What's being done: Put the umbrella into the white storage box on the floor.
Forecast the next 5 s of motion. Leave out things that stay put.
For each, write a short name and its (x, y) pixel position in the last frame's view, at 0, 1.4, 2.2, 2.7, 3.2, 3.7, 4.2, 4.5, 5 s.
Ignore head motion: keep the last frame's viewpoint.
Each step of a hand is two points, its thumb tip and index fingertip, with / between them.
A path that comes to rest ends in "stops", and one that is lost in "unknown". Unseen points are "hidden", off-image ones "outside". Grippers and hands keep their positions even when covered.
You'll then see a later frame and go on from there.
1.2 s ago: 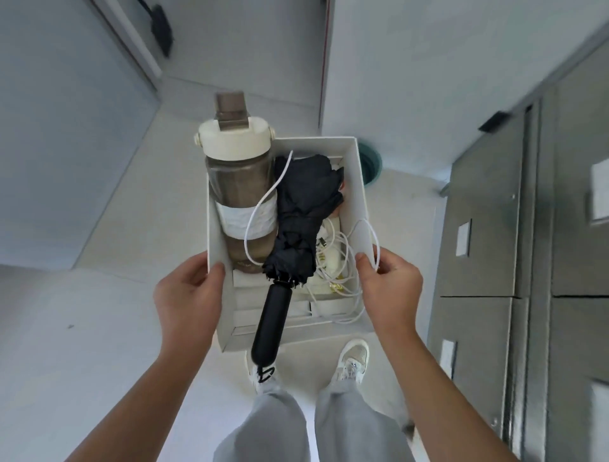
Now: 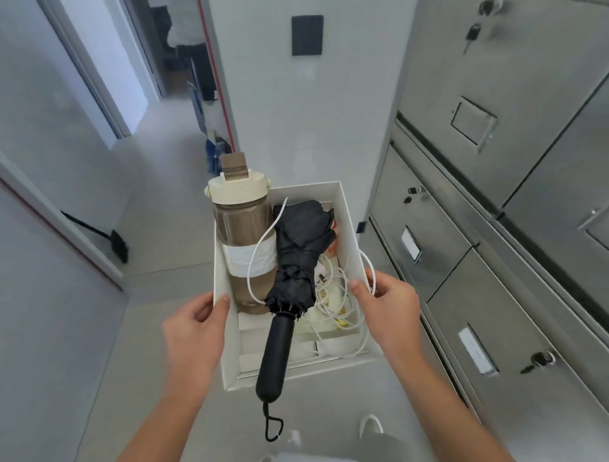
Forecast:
white storage box holding a bottle, umbrella and cables: (292, 284) hidden hidden hidden hidden outside outside outside outside
left hand: (227, 294)/(232, 293) outside unknown

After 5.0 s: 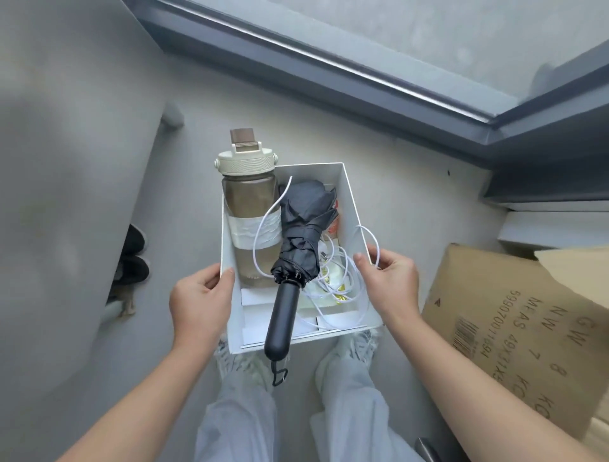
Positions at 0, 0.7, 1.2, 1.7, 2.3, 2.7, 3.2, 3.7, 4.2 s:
white storage box holding a bottle, umbrella and cables: (297, 253) (301, 212) (301, 211) (308, 198) (323, 170) (322, 170) (344, 164) (353, 147) (354, 147)
left hand: (228, 272)/(224, 292) (253, 234)/(245, 227) (247, 226)/(246, 224) (259, 226)/(257, 226) (251, 187)/(224, 166) (261, 190)/(246, 175) (291, 196)/(272, 186) (306, 180)/(287, 172) (304, 180)/(286, 172)
right hand: (357, 253)/(358, 252) (348, 222)/(348, 214) (348, 241)/(353, 239) (364, 226)/(370, 222) (359, 211)/(371, 200) (361, 208)/(376, 198) (366, 230)/(376, 224) (381, 206)/(391, 198) (380, 212)/(393, 205)

